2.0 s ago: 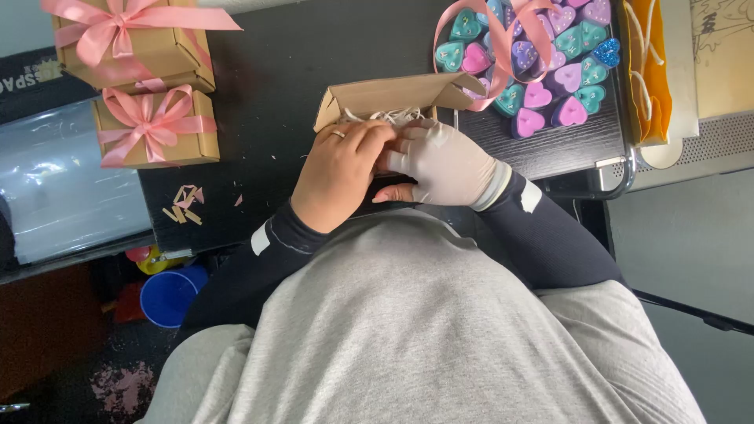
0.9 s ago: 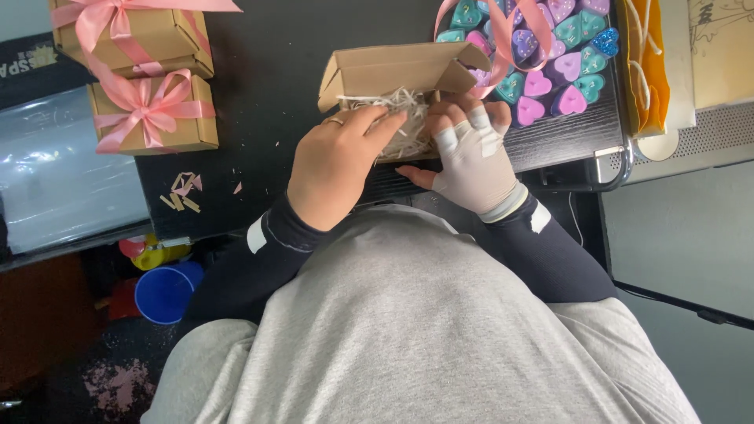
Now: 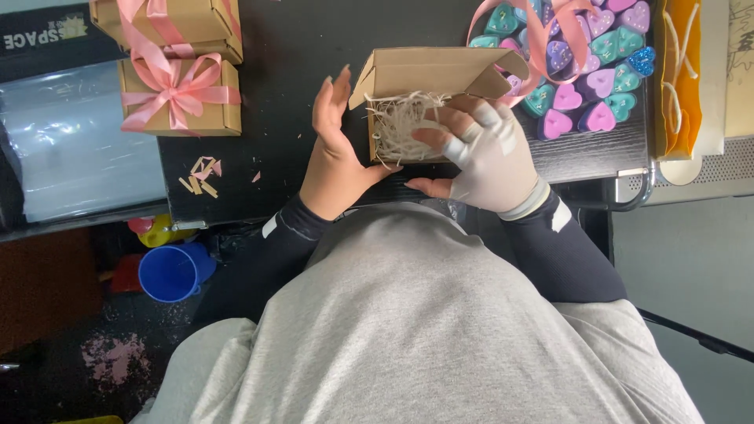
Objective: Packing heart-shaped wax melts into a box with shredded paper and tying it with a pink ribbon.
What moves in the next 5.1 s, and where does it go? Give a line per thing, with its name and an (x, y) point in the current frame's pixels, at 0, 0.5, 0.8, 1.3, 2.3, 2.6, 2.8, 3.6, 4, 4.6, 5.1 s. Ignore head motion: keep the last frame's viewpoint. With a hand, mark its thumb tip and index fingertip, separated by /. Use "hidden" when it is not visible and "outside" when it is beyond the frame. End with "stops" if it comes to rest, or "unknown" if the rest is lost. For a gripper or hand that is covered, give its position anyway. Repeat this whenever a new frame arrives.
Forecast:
small brown cardboard box: (415, 108) (423, 114) (427, 110) (435, 121) (442, 115) stops
white shredded paper: (405, 125) (398, 140) (403, 139) (430, 136) (432, 133) (405, 135) (417, 119) (417, 132) (406, 136) (415, 135) (404, 141)
left hand: (404, 164)/(331, 82) (410, 176)/(334, 79) (408, 169)/(337, 78) (410, 176)/(372, 83) (413, 178)/(366, 77) (416, 167)/(362, 78) (420, 178)/(362, 75) (412, 175)/(367, 77) (415, 179)/(377, 79) (414, 177)/(366, 78) (415, 180)/(376, 80)
right hand: (415, 183)/(419, 132) (375, 199)/(372, 115) (381, 184)/(394, 105) (444, 196)/(450, 164) (481, 145)/(469, 134) (378, 174)/(404, 112) (380, 199)/(405, 145) (405, 185)/(415, 135) (409, 146)/(401, 123) (423, 143)/(423, 112) (411, 144)/(413, 134)

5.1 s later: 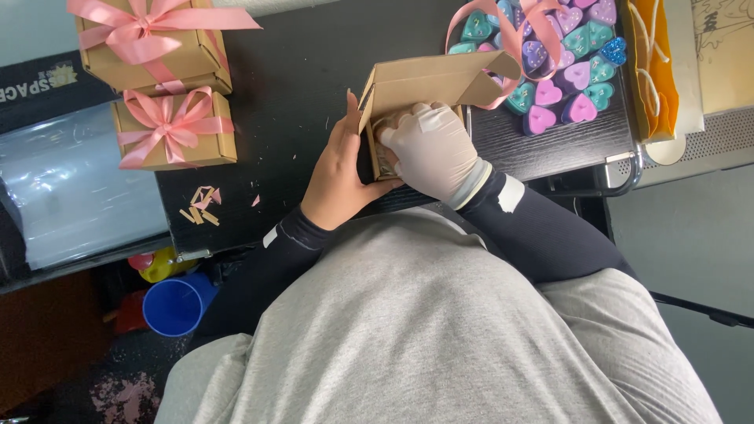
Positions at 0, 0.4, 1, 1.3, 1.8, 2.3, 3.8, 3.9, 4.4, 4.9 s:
small brown cardboard box: (417, 118) (416, 118) (418, 116) (417, 117) (419, 119) (417, 123) (382, 86) (381, 85) (382, 85) (375, 85)
white shredded paper: (388, 151) (398, 148) (390, 142) (396, 140) (398, 139) (417, 141) (392, 107) stops
loose pink satin ribbon: (510, 41) (510, 41) (510, 41) (510, 41) (510, 41) (510, 41) (538, 48) (540, 52) (542, 56) (584, 1)
left hand: (403, 186)/(351, 96) (402, 187)/(355, 98) (405, 187)/(348, 95) (407, 187)/(352, 99) (403, 186)/(357, 96) (404, 186)/(368, 108) (388, 156)/(296, 94) (387, 157)/(299, 95) (388, 157)/(294, 95) (389, 162)/(286, 99)
right hand: (395, 152)/(395, 143) (414, 150)/(403, 130) (368, 148)/(373, 133) (399, 168)/(403, 155) (401, 195)/(402, 166) (445, 182)/(449, 166) (507, 113)/(524, 88) (506, 110)/(519, 94) (523, 91)/(537, 81) outside/(532, 1)

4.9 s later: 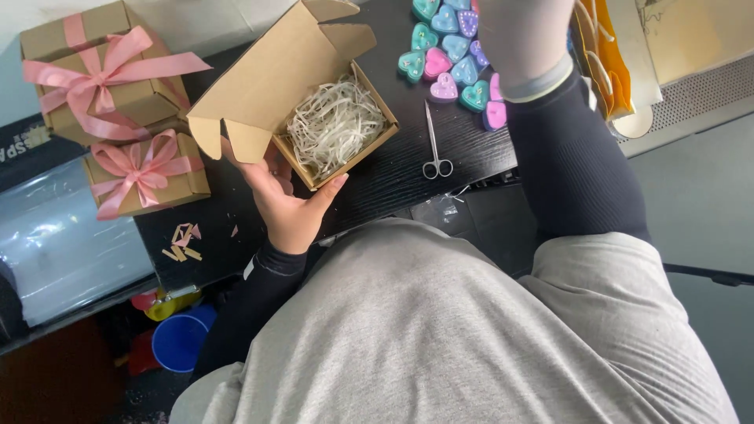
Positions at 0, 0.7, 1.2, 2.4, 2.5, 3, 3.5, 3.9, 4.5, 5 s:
small brown cardboard box: (316, 108) (322, 107) (343, 110) (342, 108) (344, 110) (352, 124) (352, 139) (351, 142) (357, 140) (356, 136)
white shredded paper: (333, 126) (338, 130) (354, 133) (354, 131) (356, 133) (360, 144) (349, 151) (340, 151) (349, 160) (352, 160)
loose pink satin ribbon: (476, 6) (397, 93) (375, 44) stops
light blue heart wax melt: (464, 71) (464, 71) (464, 71) (446, 92) (447, 94) (437, 107) (358, 159) (330, 157) (342, 154) (341, 149)
left hand: (344, 178)/(232, 135) (344, 174)/(227, 132) (351, 175)/(245, 117) (353, 175)/(252, 112) (354, 175)/(252, 113) (359, 185)/(274, 119) (356, 189)/(262, 124) (357, 190)/(265, 126) (361, 191)/(280, 124) (362, 190)/(266, 124)
right hand: outside/(449, 8) (374, 44)/(368, 22) (459, 99)/(470, 57) (444, 120)/(460, 82) (440, 121)/(457, 86) (439, 131)/(451, 92) (367, 182)/(369, 143) (345, 179)/(345, 136) (356, 176)/(353, 134) (352, 170)/(357, 132)

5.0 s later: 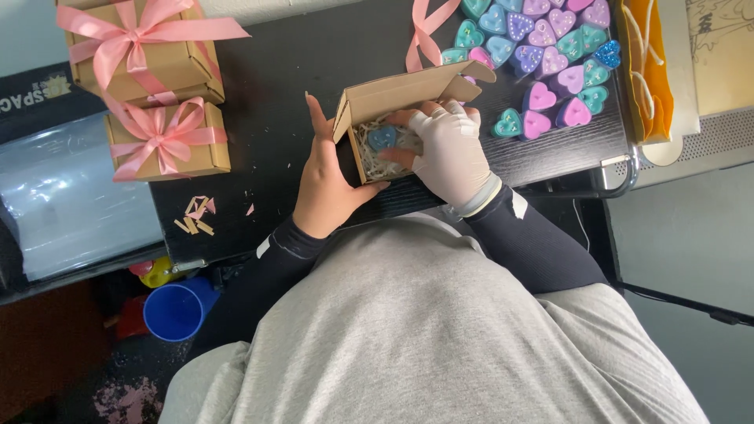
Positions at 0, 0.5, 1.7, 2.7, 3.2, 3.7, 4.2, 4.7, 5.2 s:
small brown cardboard box: (395, 127) (400, 128) (396, 112) (389, 121) (385, 129) (387, 127) (388, 127) (392, 129) (387, 136)
white shredded paper: (386, 151) (386, 149) (404, 132) (396, 137) (388, 143) (389, 142) (387, 143) (393, 143) (383, 141)
lilac heart wax melt: (553, 61) (553, 61) (569, 75) (500, 120) (412, 141) (414, 145) (411, 142) (414, 149) (405, 145)
left hand: (389, 183)/(308, 103) (392, 181)/(313, 100) (390, 172)/(312, 92) (387, 180)/(321, 102) (381, 181)/(306, 100) (383, 181)/(298, 103) (384, 180)/(303, 104) (382, 184)/(328, 108) (374, 176)/(349, 123)
right hand: (383, 161)/(394, 123) (389, 159)/(396, 125) (536, 76)/(580, 64) (500, 134)/(525, 121) (413, 162)/(429, 128) (415, 165)/(430, 131) (407, 163)/(424, 134) (440, 163)/(488, 77) (427, 162)/(442, 113)

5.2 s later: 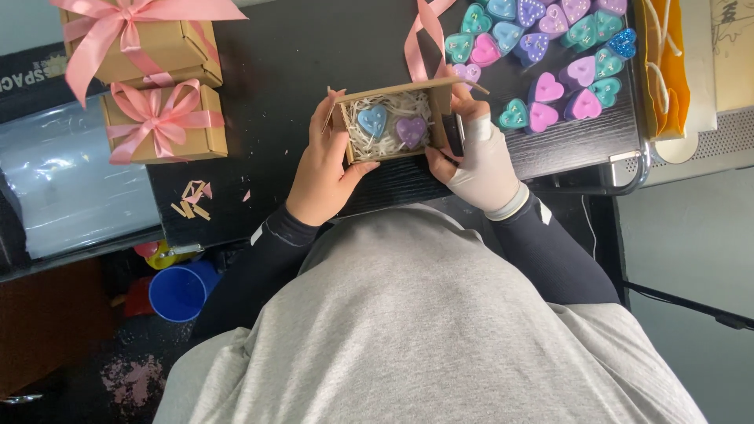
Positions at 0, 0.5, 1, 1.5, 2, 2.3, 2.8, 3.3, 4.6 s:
small brown cardboard box: (392, 121) (392, 120) (397, 132) (396, 130) (399, 131) (398, 130) (394, 142) (387, 143) (384, 138)
left hand: (377, 163)/(354, 106) (380, 168)/(363, 118) (382, 176)/(347, 101) (386, 180)/(355, 107) (387, 179)/(352, 108) (386, 177)/(358, 108) (374, 175)/(352, 120) (373, 189)/(351, 130) (368, 161)/(321, 103)
right hand: (433, 149)/(451, 98) (411, 167)/(451, 74) (418, 175)/(450, 84) (418, 171)/(445, 82) (417, 169)/(453, 78) (416, 167)/(456, 79) (411, 182)/(418, 110) (403, 181)/(408, 123) (442, 125)/(436, 99)

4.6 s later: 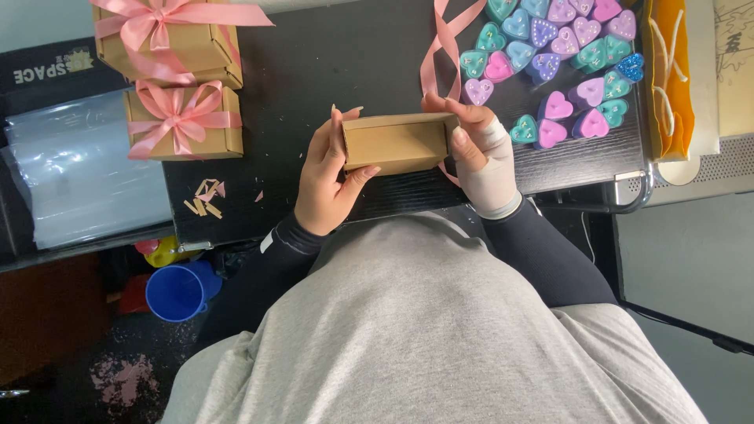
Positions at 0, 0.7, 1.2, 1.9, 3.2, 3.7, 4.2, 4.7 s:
small brown cardboard box: (397, 144) (398, 147) (397, 145) (392, 142) (381, 145) (394, 167) (405, 184) (388, 199)
left hand: (379, 165)/(338, 107) (381, 167)/(352, 116) (373, 166)/(353, 150) (371, 167)/(357, 148) (353, 157)/(328, 122) (387, 226)/(328, 150) (399, 234)/(360, 136) (389, 239)/(345, 156)
right hand: (454, 133)/(449, 108) (446, 145)/(453, 122) (444, 168)/(446, 143) (424, 165)/(426, 135) (412, 174)/(428, 103) (423, 217)/(429, 117) (424, 223)/(441, 136) (400, 236)/(419, 148)

